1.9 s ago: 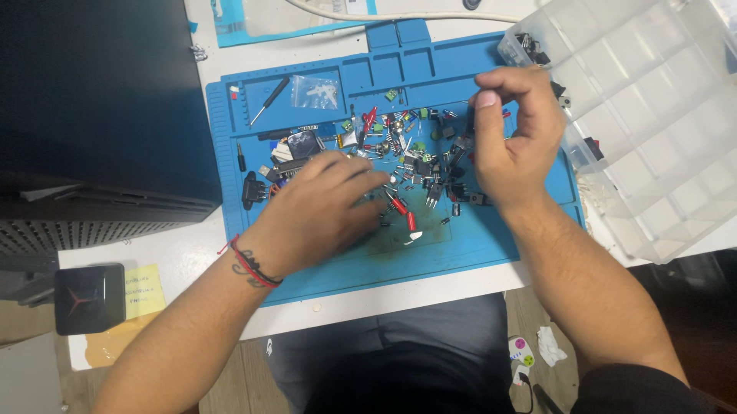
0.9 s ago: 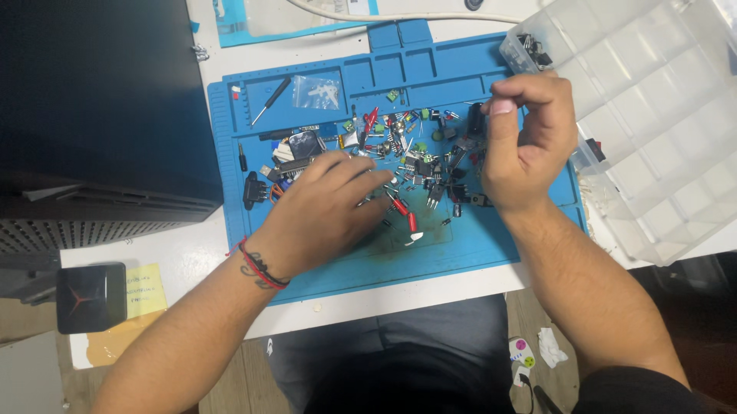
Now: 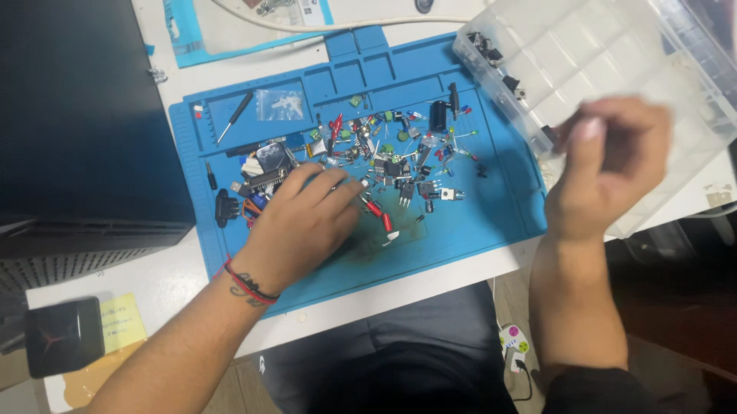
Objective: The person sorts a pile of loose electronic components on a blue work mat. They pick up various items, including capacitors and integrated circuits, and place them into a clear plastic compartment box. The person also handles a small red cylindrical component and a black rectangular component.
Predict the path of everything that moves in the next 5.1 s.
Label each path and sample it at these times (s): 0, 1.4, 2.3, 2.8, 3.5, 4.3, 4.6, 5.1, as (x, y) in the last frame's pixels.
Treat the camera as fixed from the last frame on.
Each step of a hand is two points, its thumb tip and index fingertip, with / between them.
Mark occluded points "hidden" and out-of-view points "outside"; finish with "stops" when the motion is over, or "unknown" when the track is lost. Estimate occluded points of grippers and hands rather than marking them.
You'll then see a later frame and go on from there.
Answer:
silver-backed transistor: (448, 194) (450, 193) (448, 195) (535, 90) (507, 82) stops
black three-legged transistor: (426, 187) (426, 187) (426, 187) (426, 187) (426, 187) (421, 186) (422, 171) (406, 181)
left hand: (354, 205)/(350, 211) (410, 201)/(394, 204) (411, 207)/(383, 210) (411, 216)/(362, 228) (392, 194)/(364, 202) (330, 152)/(327, 140) (335, 156)/(333, 151) (385, 191)/(402, 172)
right hand: (594, 119)/(590, 114) (449, 202)/(452, 185) (458, 196)/(451, 194) (544, 97)/(561, 91) (416, 149)/(422, 148) (423, 194)/(427, 182) (420, 170)/(419, 167) (407, 194)/(414, 177)

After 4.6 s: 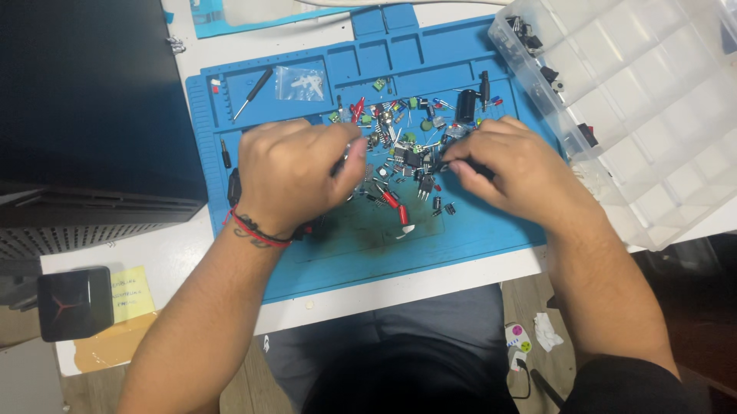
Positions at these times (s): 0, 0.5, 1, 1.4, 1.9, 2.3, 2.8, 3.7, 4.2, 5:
black three-legged transistor: (446, 164) (428, 174) (420, 176) (420, 174) (420, 177) (424, 177) (396, 165) (400, 159) (407, 157) (385, 128)
left hand: (357, 143)/(355, 137) (406, 183)/(427, 165) (412, 185)/(415, 171) (405, 180)/(415, 169) (400, 175)/(421, 165) (406, 180)/(425, 167) (401, 168)/(389, 159) (394, 161)/(392, 156) (391, 156)/(403, 146) (372, 136)/(380, 114)
right hand: (444, 164)/(443, 160) (429, 187)/(438, 170) (429, 168)/(430, 167) (428, 172)/(428, 171) (428, 171)/(426, 172) (431, 171)/(432, 174) (433, 175)/(426, 184) (440, 170)/(436, 165) (443, 149)/(447, 151) (442, 141)/(437, 140)

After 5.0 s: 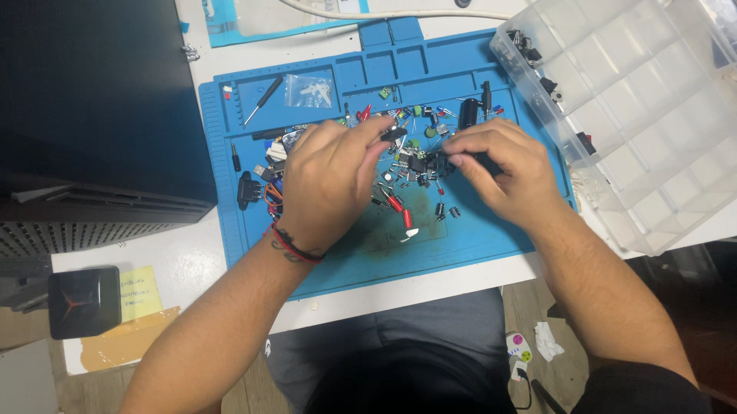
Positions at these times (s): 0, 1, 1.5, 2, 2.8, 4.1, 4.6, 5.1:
black three-legged transistor: (394, 135) (412, 145) (410, 156) (413, 158) (416, 159) hidden hidden hidden
black three-legged transistor: hidden (427, 176) (426, 178) (424, 187) (427, 184) (588, 72) (577, 74) (564, 101)
left hand: (380, 142)/(389, 121) (419, 190)/(424, 158) (415, 182)/(419, 171) (421, 186)/(423, 173) (421, 181)/(425, 173) (396, 158)/(409, 155) (381, 156)/(413, 157) (397, 155)/(410, 159)
right hand: (447, 148)/(443, 147) (435, 174)/(441, 175) (428, 175)/(434, 174) (423, 189)/(429, 188) (425, 184)/(427, 182) (610, 80)/(610, 83) (606, 71)/(601, 71) (614, 82)/(622, 74)

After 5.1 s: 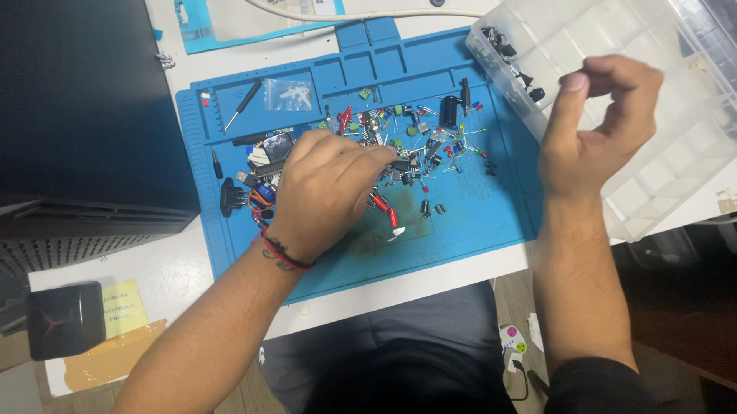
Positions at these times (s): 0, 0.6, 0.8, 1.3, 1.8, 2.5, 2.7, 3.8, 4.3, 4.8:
left hand: (376, 154)/(389, 157) (389, 163)/(395, 162) (392, 166)/(398, 160) (393, 167)/(400, 164) (393, 170)/(398, 172) (394, 171)/(402, 164) (390, 167)/(403, 166) (391, 171)/(403, 162) (397, 173)/(402, 163) (395, 170)/(403, 171)
right hand: (582, 74)/(589, 66) (405, 178)/(408, 158) (409, 168)/(411, 159) (406, 167)/(407, 161) (404, 171)/(407, 168) (408, 169)/(408, 166) (406, 172)/(408, 168) stops

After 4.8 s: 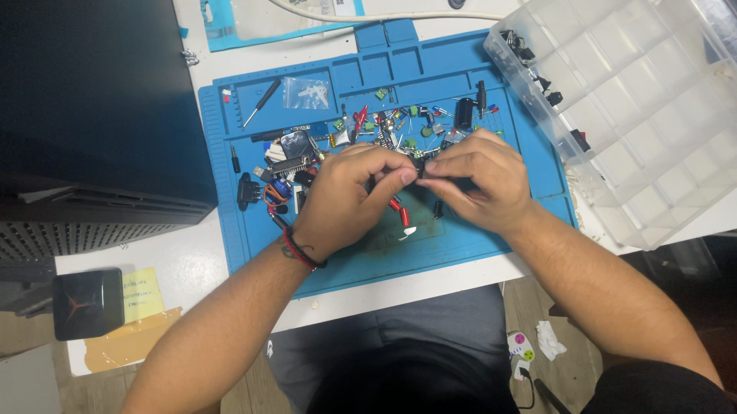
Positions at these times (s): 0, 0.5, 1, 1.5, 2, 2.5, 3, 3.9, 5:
black three-legged transistor: (420, 168) (439, 153) (502, 110) (635, 65) (587, 76) (553, 85) hidden hidden hidden
left hand: (411, 170)/(418, 171) (399, 155)/(406, 146) (376, 147)/(382, 134) (388, 155)/(391, 159) (413, 186)/(406, 181) (415, 194)/(406, 190) (411, 195)/(403, 197) (407, 167)/(395, 162) (375, 147)/(369, 145)
right hand: (417, 174)/(424, 169) (437, 155)/(442, 145) (498, 109)/(509, 100) (630, 67)/(651, 61) (599, 63)/(611, 66) (563, 76)/(571, 76) (611, 67)/(613, 67) (554, 105)/(556, 98) (443, 161)/(411, 165)

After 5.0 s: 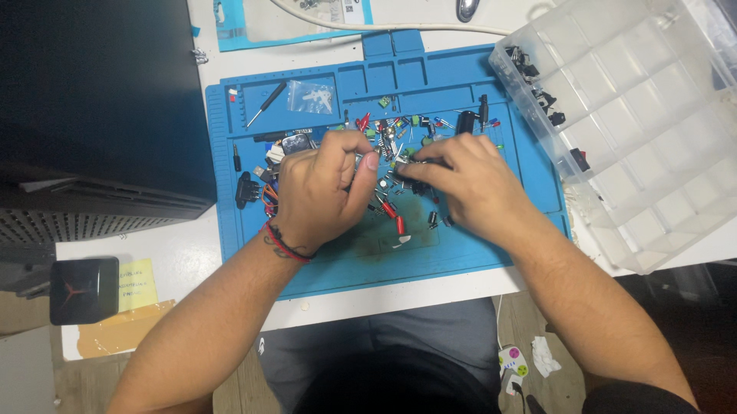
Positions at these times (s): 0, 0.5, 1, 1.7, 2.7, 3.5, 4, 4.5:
black rectangular component: hidden hidden hidden hidden (425, 152) (391, 155) (396, 158) (536, 59)
left hand: (371, 154)/(366, 151) (398, 180)/(394, 159) (396, 178)/(392, 176) (396, 158)/(396, 162) (400, 173)/(407, 150) (393, 177)/(392, 170) (393, 177)/(392, 169) (392, 172)/(387, 164)
right hand: (440, 171)/(408, 173) (437, 166)/(436, 158) (433, 167)/(432, 167) (441, 178)/(423, 173) (433, 170)/(433, 157) (401, 169)/(400, 165) (400, 175)/(402, 166) (529, 66)/(538, 61)

